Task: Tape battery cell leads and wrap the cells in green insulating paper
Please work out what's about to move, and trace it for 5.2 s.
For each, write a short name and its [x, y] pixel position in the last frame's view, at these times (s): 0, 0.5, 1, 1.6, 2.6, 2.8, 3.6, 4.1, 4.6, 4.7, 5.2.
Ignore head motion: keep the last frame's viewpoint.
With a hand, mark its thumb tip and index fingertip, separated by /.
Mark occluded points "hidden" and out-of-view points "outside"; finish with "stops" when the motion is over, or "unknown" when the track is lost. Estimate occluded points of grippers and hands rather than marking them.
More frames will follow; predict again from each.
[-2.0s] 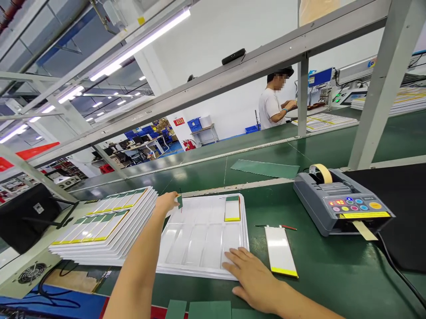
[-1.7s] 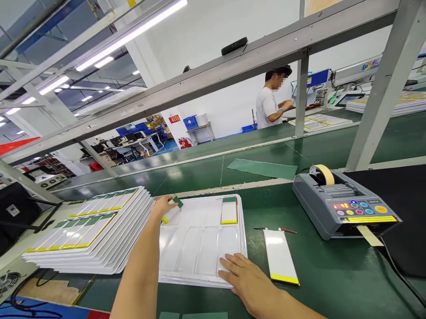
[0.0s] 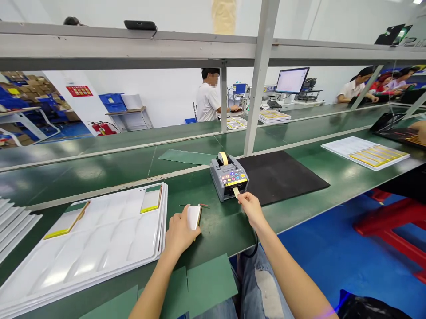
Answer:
silver battery cell with red and black leads: [194, 217] [180, 249] [206, 288] outside outside outside [225, 301] [226, 296] [225, 302] [227, 318] outside
piece of beige tape: [236, 191] [256, 184] [255, 193] [219, 228] [222, 220] [239, 216] [227, 230] [226, 226] [218, 224] [217, 221] [248, 299]
piece of beige tape: hidden [238, 190] [241, 209] [238, 264] [234, 265] [226, 257] [231, 278] [230, 273] [229, 281] [226, 275] [223, 281]
left hand: [196, 227]/[188, 205] [169, 249]/[187, 236] [211, 265]/[209, 257] [239, 308]/[242, 298] [236, 307]/[239, 290] [228, 299]/[229, 278] [230, 307]/[224, 258] [230, 303]/[229, 279] [227, 310]/[229, 280] [226, 306]/[225, 281] [227, 316]/[229, 302]
right hand: [237, 193]/[241, 203] [244, 190]/[251, 190] [244, 210]/[253, 202] [233, 271]/[222, 238] [236, 281]/[222, 229] [234, 264]/[232, 225] [232, 279]/[227, 240] [234, 271]/[226, 237] [230, 288]/[217, 234] [229, 272]/[219, 233] [240, 289]/[258, 278]

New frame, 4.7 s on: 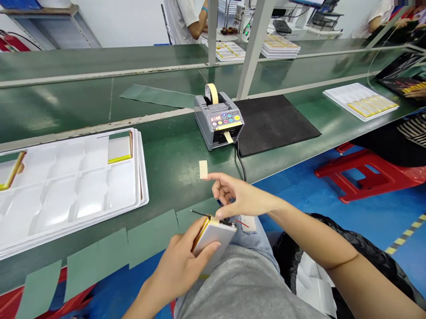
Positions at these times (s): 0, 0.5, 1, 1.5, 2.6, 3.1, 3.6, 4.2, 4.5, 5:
silver battery cell with red and black leads: [213, 245] [202, 272] [204, 268] [205, 262] [211, 244] [214, 248] [214, 246] [250, 245] [230, 240] [219, 245]
piece of beige tape: [203, 169] [235, 236] [236, 230] [232, 224] [225, 227] [228, 231] [231, 233] [253, 217] hidden hidden
piece of beige tape: [214, 220] [210, 224] [211, 223] [209, 223] [211, 241] [215, 247] [209, 245] [238, 220] hidden hidden
left hand: [213, 240]/[212, 221] [215, 252]/[216, 238] [214, 252]/[216, 238] [212, 250]/[211, 225] [209, 252]/[206, 233] [206, 256]/[210, 237] [211, 254]/[207, 235] [251, 236]/[248, 221] [229, 229]/[230, 225] [218, 230]/[218, 224]
right hand: [218, 218]/[205, 181] [230, 232]/[248, 220] [230, 239]/[246, 224] [230, 237]/[221, 207] [229, 232]/[229, 227] [230, 237]/[238, 240] [232, 242]/[224, 229] [255, 219]/[253, 220] [231, 215]/[228, 219] [224, 211]/[221, 220]

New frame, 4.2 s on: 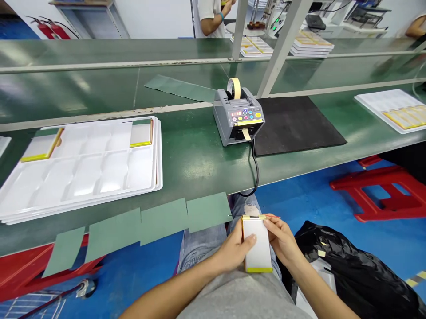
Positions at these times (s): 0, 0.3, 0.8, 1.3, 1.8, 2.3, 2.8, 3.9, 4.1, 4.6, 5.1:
silver battery cell with red and black leads: [256, 244] [236, 236] [225, 239] [225, 237] [227, 238] [228, 238] [228, 239] [230, 253] [237, 243] [236, 236] [235, 249]
green insulating paper piece: [218, 209] [218, 209] [218, 209] [218, 209] [218, 209] [218, 209] [218, 209] [226, 219] [236, 210] [251, 224] [251, 250]
left hand: [259, 235]/[256, 220] [236, 225]/[236, 221] [225, 224]/[225, 219] [225, 224]/[225, 218] [226, 227]/[225, 221] [225, 224]/[225, 219] [225, 225]/[226, 219] [223, 227]/[228, 232] [234, 224]/[236, 219] [241, 244]/[232, 228] [233, 261]/[232, 216]
right hand: [265, 219]/[262, 220] [239, 212]/[236, 215] [233, 207]/[229, 215] [230, 207]/[227, 214] [234, 212]/[228, 218] [236, 208]/[228, 212] [230, 212]/[228, 213] [232, 224]/[231, 224] [246, 224]/[244, 217] [257, 209]/[264, 211] [236, 236]/[238, 241]

